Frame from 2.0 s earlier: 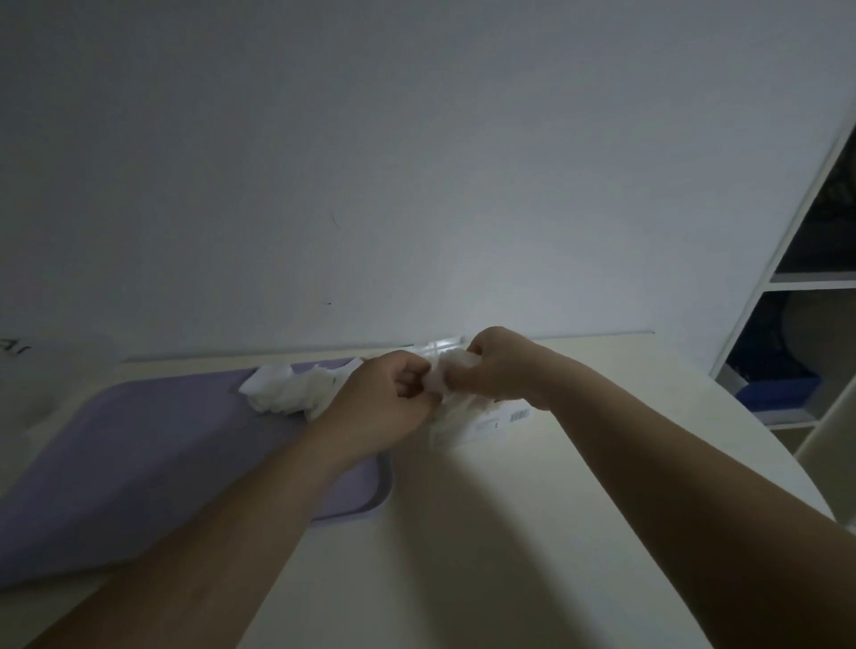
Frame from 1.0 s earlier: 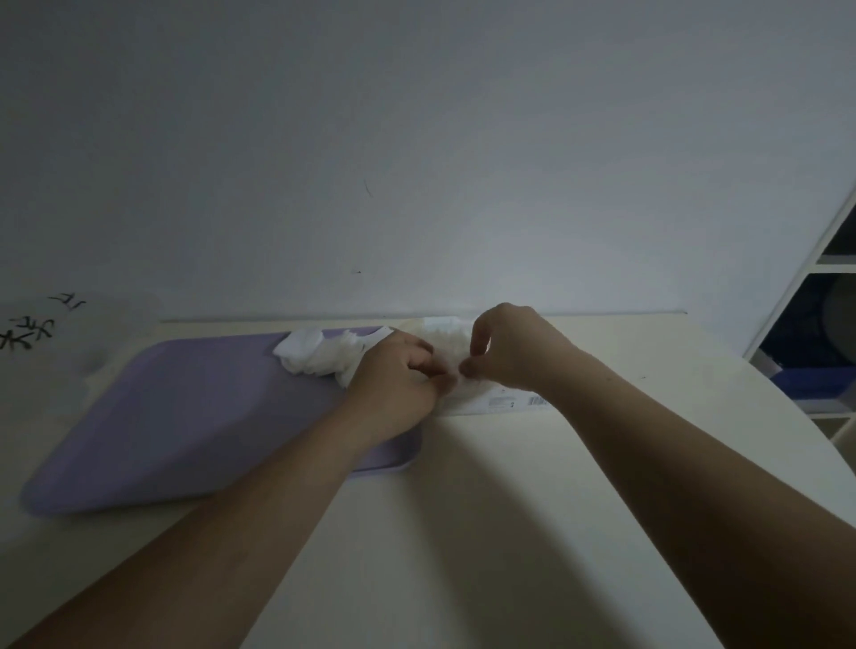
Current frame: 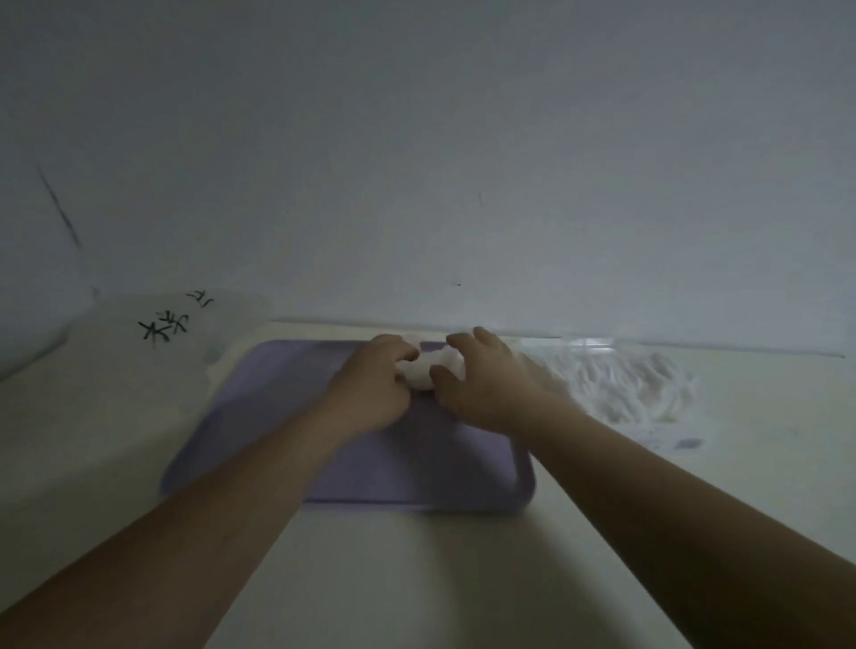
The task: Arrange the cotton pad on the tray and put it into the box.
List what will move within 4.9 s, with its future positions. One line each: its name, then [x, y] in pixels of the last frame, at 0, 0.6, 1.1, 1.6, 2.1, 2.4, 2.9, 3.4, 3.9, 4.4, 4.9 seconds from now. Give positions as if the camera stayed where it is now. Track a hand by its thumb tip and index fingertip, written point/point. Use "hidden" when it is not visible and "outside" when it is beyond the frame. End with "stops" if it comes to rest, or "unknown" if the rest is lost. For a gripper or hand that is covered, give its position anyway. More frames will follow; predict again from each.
bunch of white cotton pads: [428, 368] [406, 401] [386, 406] [428, 367] [441, 401] [439, 421] [437, 405] stops
left hand: [399, 383]/[414, 360] [371, 394]/[395, 377] [370, 414]/[355, 406] [395, 358]/[408, 343] [434, 398]/[430, 380] [435, 414]/[431, 397] [420, 396]/[433, 384] [434, 411]/[424, 387] [434, 414]/[423, 387] [427, 411]/[418, 390] [432, 408]/[410, 368]
right hand: [438, 372]/[449, 347] [414, 379]/[422, 363] [396, 402]/[403, 382] [467, 361]/[461, 359] [454, 393]/[436, 393] [457, 419]/[418, 403] [451, 413]/[437, 395] [464, 438]/[430, 390] [456, 406]/[436, 380] [462, 399]/[449, 366] [451, 422]/[430, 384]

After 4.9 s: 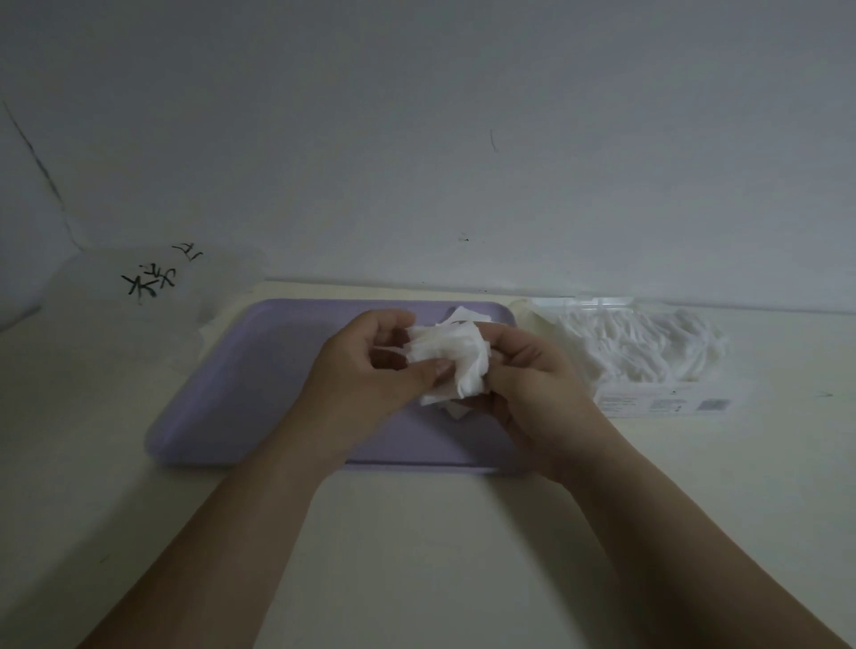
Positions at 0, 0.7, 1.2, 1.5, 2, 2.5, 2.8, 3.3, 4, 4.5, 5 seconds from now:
bunch of white cotton pads: [451, 360] [442, 347] [449, 363] [449, 362] [469, 363] [475, 363] [474, 362] [465, 361] [462, 368] [454, 374] [473, 356]
left hand: [445, 368]/[421, 325] [409, 349]/[404, 332] [426, 369]/[426, 350] [425, 361]/[424, 341] [444, 362]/[436, 363] [451, 366]/[441, 356] [436, 359]/[430, 358] [438, 357]/[430, 358] [445, 376]/[435, 374] [441, 373]/[433, 359] [449, 378]/[458, 361]
right hand: [466, 384]/[442, 343] [474, 357]/[475, 321] [470, 347]/[471, 341] [467, 350]/[472, 355] [476, 331]/[457, 337] [484, 325]/[459, 338] [492, 359]/[458, 332] [477, 343]/[461, 327] [478, 354]/[472, 323] [472, 375]/[445, 338] [469, 355]/[472, 324]

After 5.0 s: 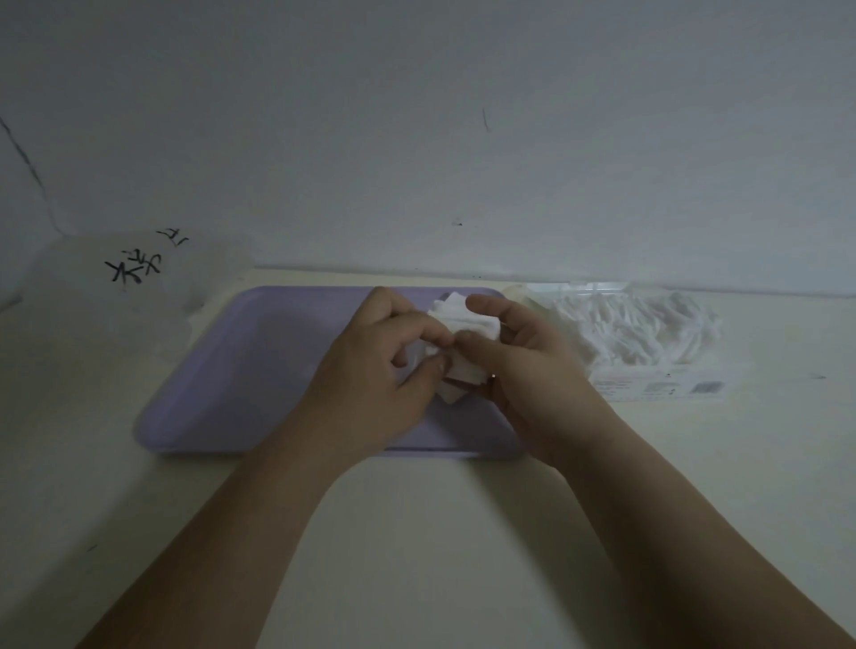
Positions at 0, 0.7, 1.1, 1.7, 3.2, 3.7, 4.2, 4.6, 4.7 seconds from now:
bunch of white cotton pads: [464, 340] [513, 318] [501, 319] [451, 335] [454, 333] [441, 339] [454, 335] [442, 331] [437, 342]
small bunch of white cotton pads: hidden [458, 350] [423, 343] [427, 362] [434, 360] [435, 359] [443, 358] hidden hidden
left hand: [441, 363]/[450, 345] [467, 374]/[452, 360] [434, 351]/[416, 345] [415, 362]/[422, 353] [415, 364]/[412, 360] [418, 363]/[417, 359] [415, 349]/[416, 356] [425, 362]/[403, 347] [416, 381]/[399, 317]
right hand: [460, 339]/[464, 308] [513, 334]/[519, 293] [501, 313]/[523, 280] [452, 359]/[440, 334] [447, 341]/[459, 310] [456, 319]/[437, 320] [459, 329]/[465, 305] [433, 362]/[443, 320] [441, 375]/[436, 329]

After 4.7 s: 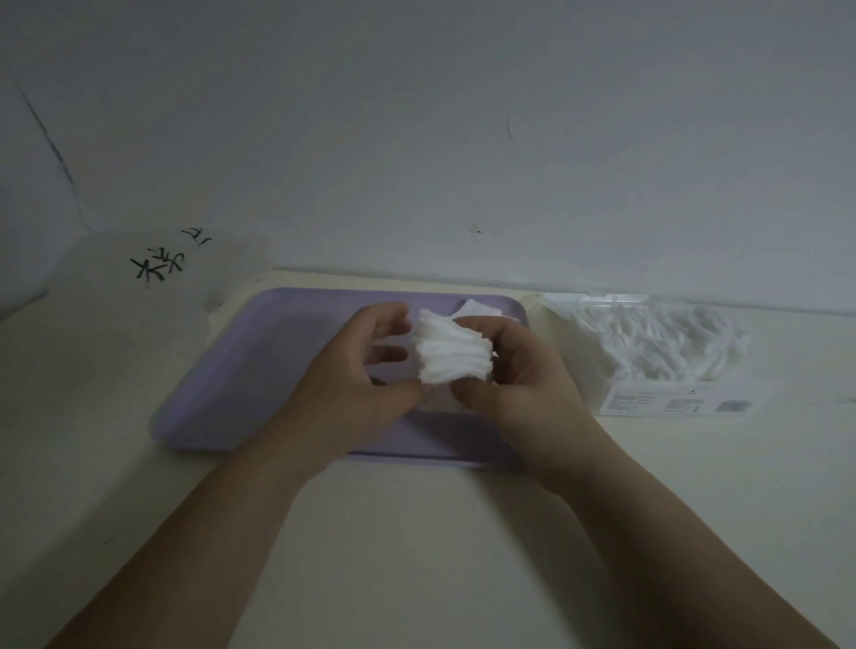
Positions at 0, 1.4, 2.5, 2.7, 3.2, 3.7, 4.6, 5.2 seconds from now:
clear plastic cotton pad box with hinged lid: [665, 357] [665, 357] [698, 355] [685, 364] [678, 373] [670, 357] stops
bunch of white cotton pads: [453, 349] [466, 350] [701, 343] [685, 342] hidden hidden hidden hidden
thin stack of white cotton pads: hidden hidden [541, 357] [541, 357] [541, 357] [541, 357] [475, 360] [490, 352]
left hand: [431, 388]/[415, 323] [445, 380]/[460, 345] [657, 383]/[694, 380] [652, 384]/[701, 381] [657, 386]/[679, 373] [503, 314]/[522, 300] [457, 316]/[473, 303] [467, 329]/[459, 327]
right hand: [457, 383]/[453, 337] [466, 372]/[462, 351] [714, 351]/[721, 332] [697, 374]/[732, 367] [678, 358]/[716, 369] [615, 293]/[605, 308] [476, 372]/[463, 325] [485, 347]/[513, 361]

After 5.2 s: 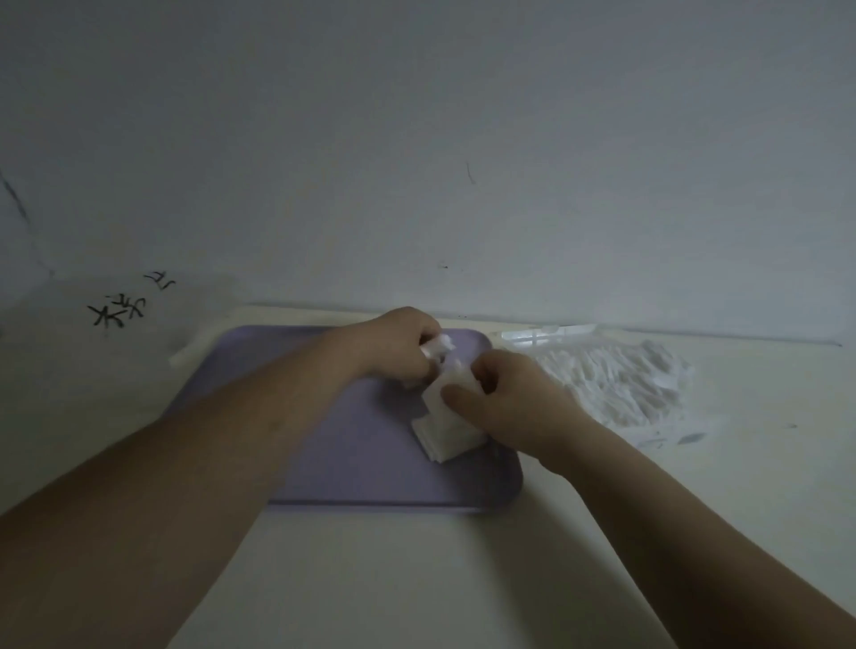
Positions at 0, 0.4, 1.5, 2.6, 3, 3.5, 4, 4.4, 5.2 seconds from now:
small bunch of white cotton pads: [436, 349] [385, 375] [404, 386] [447, 393] [430, 407] [440, 377] hidden hidden hidden
thin stack of white cotton pads: [453, 395] [468, 371] [467, 392] [454, 385] [457, 384] [481, 369] [472, 382] [476, 391] [503, 376]
white square cotton pad: hidden hidden [418, 474] [418, 474] [418, 474] [418, 474] [418, 474] [431, 442] hidden
left hand: [434, 366]/[427, 364] [399, 334]/[393, 362] [407, 389]/[403, 391] [434, 394]/[426, 394] [439, 411]/[438, 385] [431, 395]/[434, 387] [430, 430]/[404, 417] [421, 440]/[406, 435] [451, 443]/[432, 430]
right hand: [449, 388]/[477, 402] [465, 365]/[465, 360] [476, 384]/[480, 382] [456, 384]/[448, 384] [463, 383]/[442, 375] [473, 382]/[469, 370] [473, 389]/[464, 378] [473, 394]/[467, 387] [505, 372]/[501, 374]

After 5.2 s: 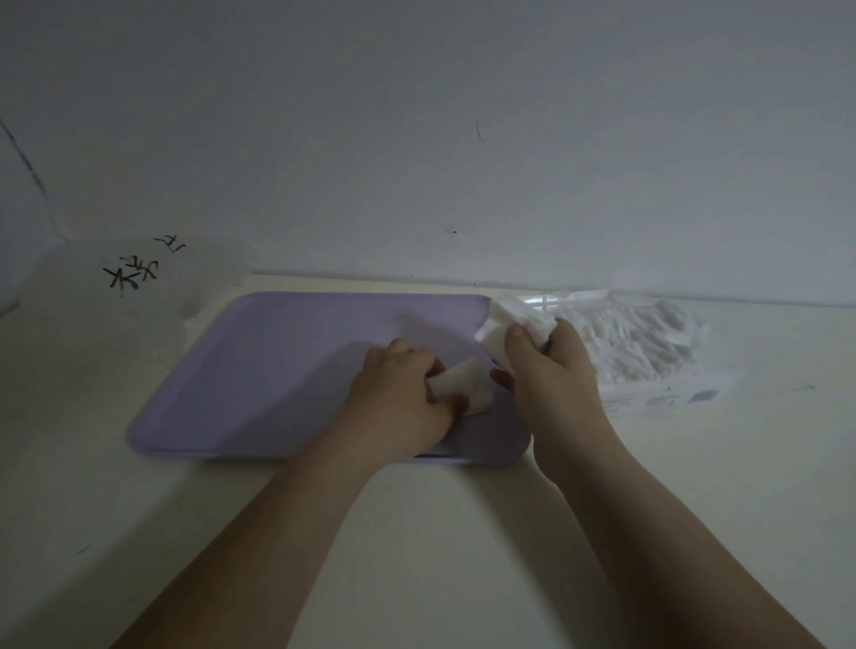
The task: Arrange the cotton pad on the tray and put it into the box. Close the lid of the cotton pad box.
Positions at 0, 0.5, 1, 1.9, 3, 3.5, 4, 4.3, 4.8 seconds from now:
clear plastic cotton pad box with hinged lid: [634, 352] [634, 352] [634, 352] [651, 362] [650, 369] [668, 375] [660, 372] [639, 374] [634, 383]
thin stack of white cotton pads: [512, 331] [494, 351] [460, 354] [748, 294] hidden hidden hidden hidden hidden
white square cotton pad: [460, 387] [455, 344] hidden hidden hidden hidden hidden hidden hidden
left hand: [461, 401]/[442, 389] [440, 354]/[449, 350] [436, 354]/[424, 341] [606, 318]/[606, 295] [601, 339]/[576, 300] [592, 347]/[576, 299] [582, 365]/[610, 352] [580, 315]/[576, 347] [559, 358]/[566, 362]
right hand: [515, 328]/[511, 330] [478, 355]/[472, 340] [460, 351]/[454, 342] [753, 300]/[758, 312] [739, 350]/[719, 366] [786, 310]/[738, 334] [756, 332]/[727, 369] [736, 336]/[707, 378] [724, 370]/[727, 414]

